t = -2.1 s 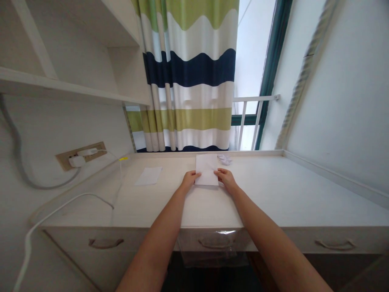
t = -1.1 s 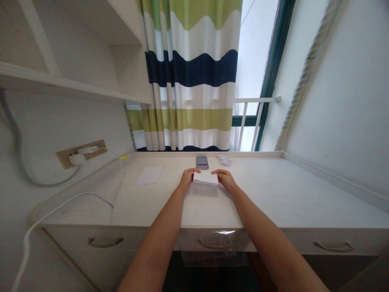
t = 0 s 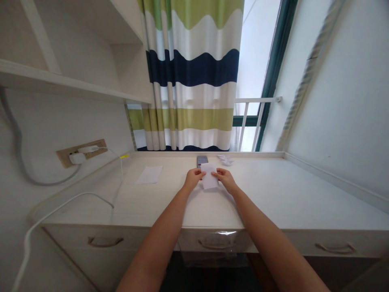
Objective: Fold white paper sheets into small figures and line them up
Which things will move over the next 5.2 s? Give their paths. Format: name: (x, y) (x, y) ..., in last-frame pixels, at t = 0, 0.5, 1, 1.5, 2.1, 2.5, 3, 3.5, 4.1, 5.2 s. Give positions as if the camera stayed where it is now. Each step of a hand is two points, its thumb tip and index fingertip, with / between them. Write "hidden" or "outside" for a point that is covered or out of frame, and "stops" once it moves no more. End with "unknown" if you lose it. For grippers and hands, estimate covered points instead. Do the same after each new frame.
white paper sheet: (209, 176) (210, 177) (210, 180) (211, 178) (210, 177) (210, 177) (207, 174) (205, 172) (204, 169) (209, 175)
left hand: (207, 173)/(204, 175) (208, 173)/(205, 175) (208, 174)/(207, 177) (210, 175)/(209, 177) (209, 175)/(208, 177) (208, 176)/(208, 175) (205, 173)/(205, 173) (203, 171)/(202, 174) (199, 168)/(198, 173) (207, 174)/(205, 175)

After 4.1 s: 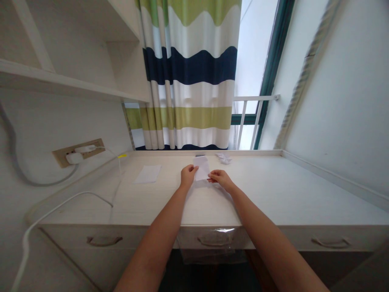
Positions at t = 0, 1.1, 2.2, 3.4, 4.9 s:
white paper sheet: (202, 168) (207, 174) (209, 177) (206, 171) (205, 175)
left hand: (198, 167)/(196, 171) (205, 172)/(204, 173) (207, 174)/(206, 175) (203, 171)/(204, 169) (206, 174)/(204, 170)
right hand: (207, 175)/(209, 177) (212, 169)/(213, 170) (217, 166)/(218, 167) (211, 171)/(210, 170) (210, 171)/(210, 173)

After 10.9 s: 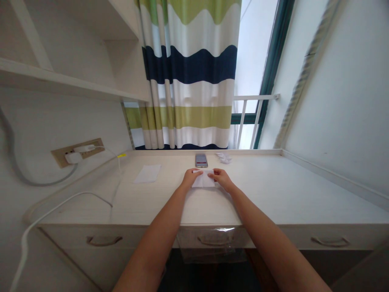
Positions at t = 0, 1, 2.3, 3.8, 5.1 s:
right hand: (207, 175)/(210, 175) (207, 175)/(201, 170) (207, 173)/(207, 172) (209, 172)/(210, 175) (209, 172)/(210, 176)

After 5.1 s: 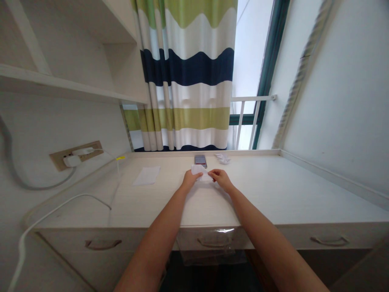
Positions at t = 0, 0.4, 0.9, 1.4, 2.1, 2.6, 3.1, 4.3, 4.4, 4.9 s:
white paper sheet: (202, 173) (204, 175) (207, 181) stops
left hand: (202, 174)/(199, 170) (204, 177)/(202, 172) (206, 174)/(206, 171) (206, 174)/(207, 173) (209, 175)/(211, 173) (209, 177)/(209, 178) (210, 179)/(208, 182) stops

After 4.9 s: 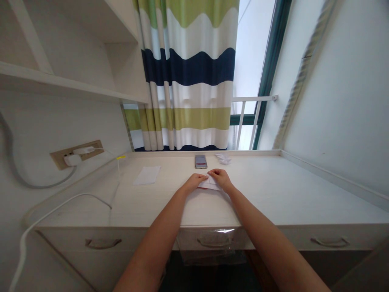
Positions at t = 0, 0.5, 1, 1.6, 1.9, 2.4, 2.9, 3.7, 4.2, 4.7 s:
white paper sheet: (209, 183) (210, 181) (210, 180) (210, 181) (209, 183) (202, 175) stops
left hand: (210, 177)/(209, 182) (209, 174)/(209, 179) (208, 174)/(207, 179) (208, 175)/(208, 179) (210, 179)/(207, 182) (204, 173)/(202, 172) (203, 173)/(203, 172) (204, 171)/(205, 172) stops

